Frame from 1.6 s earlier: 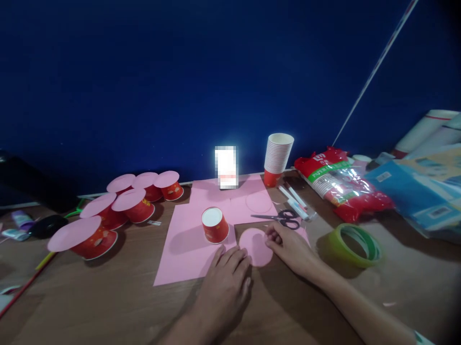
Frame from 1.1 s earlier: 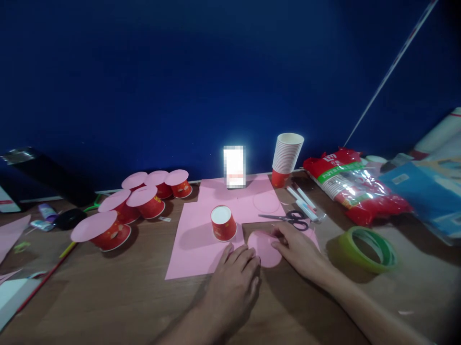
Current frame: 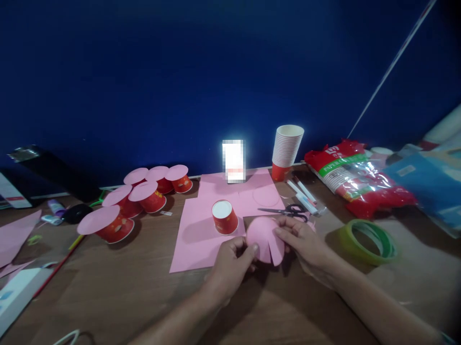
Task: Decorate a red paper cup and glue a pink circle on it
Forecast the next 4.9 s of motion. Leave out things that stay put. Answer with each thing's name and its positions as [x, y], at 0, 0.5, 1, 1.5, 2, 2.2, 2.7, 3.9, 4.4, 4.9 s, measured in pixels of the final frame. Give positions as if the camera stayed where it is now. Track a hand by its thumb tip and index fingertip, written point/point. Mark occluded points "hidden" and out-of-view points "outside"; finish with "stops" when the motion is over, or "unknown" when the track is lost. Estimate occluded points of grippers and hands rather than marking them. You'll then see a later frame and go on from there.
pink paper circle: [265, 240] [260, 233] [262, 234] [257, 234] [256, 233] [257, 234] [257, 235] [262, 240] [264, 242] [264, 236]
left hand: [260, 244]/[259, 253] [255, 240]/[256, 250] [258, 242]/[255, 246] [261, 243]/[259, 246] [261, 243]/[260, 245] [262, 244]/[261, 245] [268, 248]/[262, 240] [273, 255]/[256, 233] [275, 258]/[257, 233] [271, 253]/[245, 226]
right hand: [272, 230]/[270, 227] [269, 245]/[259, 226] [272, 248]/[263, 240] [266, 243]/[261, 238] [265, 242]/[264, 239] [264, 241]/[263, 238] [262, 242]/[263, 238] [267, 245]/[262, 230] [267, 242]/[264, 228] [265, 245]/[261, 223]

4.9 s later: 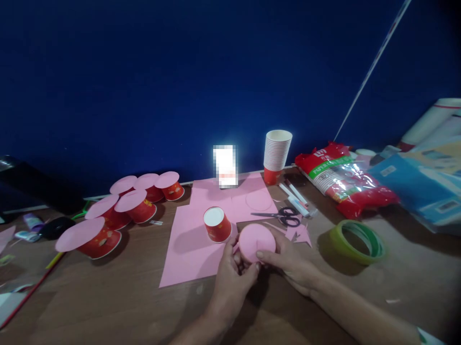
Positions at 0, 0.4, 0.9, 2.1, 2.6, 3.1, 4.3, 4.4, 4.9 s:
pink paper circle: [256, 242] [253, 242] [252, 242] [257, 249] [262, 272] [258, 268] [256, 269] [254, 268] [252, 270]
black scissors: [279, 216] [279, 216] [279, 216] [279, 216] [279, 216] [279, 216] [287, 210] [291, 215] [275, 239]
left hand: [264, 259]/[238, 232] [262, 257]/[238, 233] [259, 255]/[238, 233] [257, 258]/[241, 232] [260, 264]/[251, 245] [261, 265]/[255, 252] [255, 262]/[252, 249] [255, 262]/[253, 253] [253, 261]/[248, 247]
right hand: [257, 252]/[254, 228] [257, 251]/[253, 231] [256, 251]/[253, 234] [272, 249]/[262, 229] [269, 266]/[259, 243] [267, 259]/[259, 236] [293, 214]/[285, 205] [291, 214]/[284, 204] [277, 254]/[265, 235]

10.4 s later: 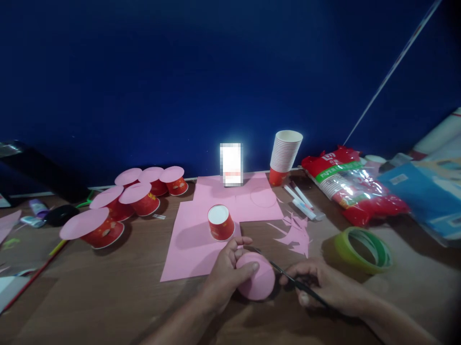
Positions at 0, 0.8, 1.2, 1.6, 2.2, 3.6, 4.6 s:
pink paper circle: [255, 276] [255, 276] [254, 271] [258, 273] [259, 271] [277, 211] [277, 211]
black scissors: [289, 278] [289, 274] [287, 242] [276, 226] [273, 225] stops
red paper cup: [221, 222] [221, 222] [221, 222] [221, 222] [221, 222] [221, 222] [230, 229]
left hand: [260, 264]/[249, 242] [260, 264]/[250, 242] [257, 258]/[250, 242] [256, 258]/[249, 241] [255, 257]/[248, 240] [251, 247]/[248, 243] [237, 239]/[221, 215]
right hand: [292, 299]/[282, 288] [292, 292]/[282, 283] [290, 254]/[286, 238] [284, 239]/[278, 228] [279, 241]/[272, 234] [285, 213]/[289, 195] [309, 225]/[302, 214]

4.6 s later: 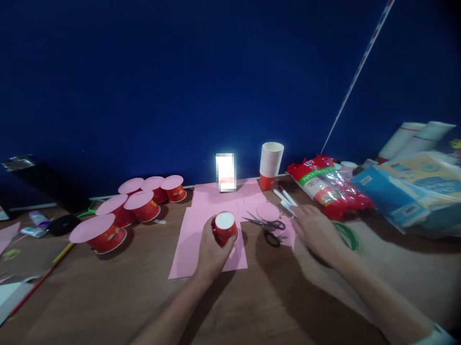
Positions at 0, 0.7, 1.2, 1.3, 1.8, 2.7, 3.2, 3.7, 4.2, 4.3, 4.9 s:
red paper cup: [225, 228] [228, 232] [232, 234] [234, 235] [234, 237] [238, 238] stops
white and blue glue tube: [288, 207] [284, 202] [253, 218] [256, 221] [263, 232] [262, 223] [265, 219] [262, 229] [263, 232] [263, 232] [267, 230]
left hand: [232, 236]/[218, 216] [235, 239]/[223, 220] [237, 243]/[229, 220] [238, 245]/[230, 221] [239, 245]/[230, 222] [242, 250]/[235, 224] stops
right hand: [293, 221]/[287, 212] [288, 208]/[285, 200] [260, 209]/[257, 214] [261, 210]/[259, 219] [264, 215]/[262, 225] [264, 216]/[262, 220] [265, 218]/[264, 218] [259, 233]/[258, 227] [259, 238]/[259, 229] [259, 238]/[259, 230] [260, 233]/[264, 230]

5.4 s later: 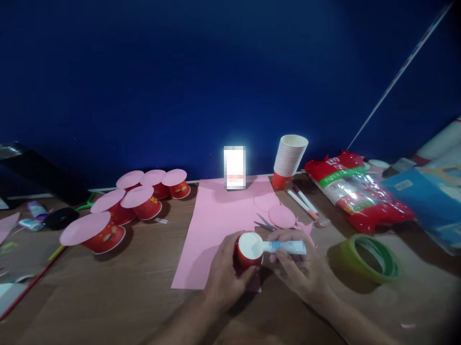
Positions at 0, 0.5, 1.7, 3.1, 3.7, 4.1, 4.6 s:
white and blue glue tube: [284, 247] [285, 250] [282, 258] [289, 229] [302, 211] stops
left hand: [255, 265]/[248, 235] [255, 264]/[247, 235] [254, 263]/[245, 234] [249, 258]/[239, 228] [247, 260]/[239, 230] [247, 260]/[237, 229] [251, 258]/[237, 228]
right hand: [274, 255]/[281, 245] [276, 252]/[280, 248] [276, 260]/[277, 256] [284, 228]/[286, 223] [301, 215]/[301, 207] [297, 224]/[284, 210] [294, 223]/[284, 212]

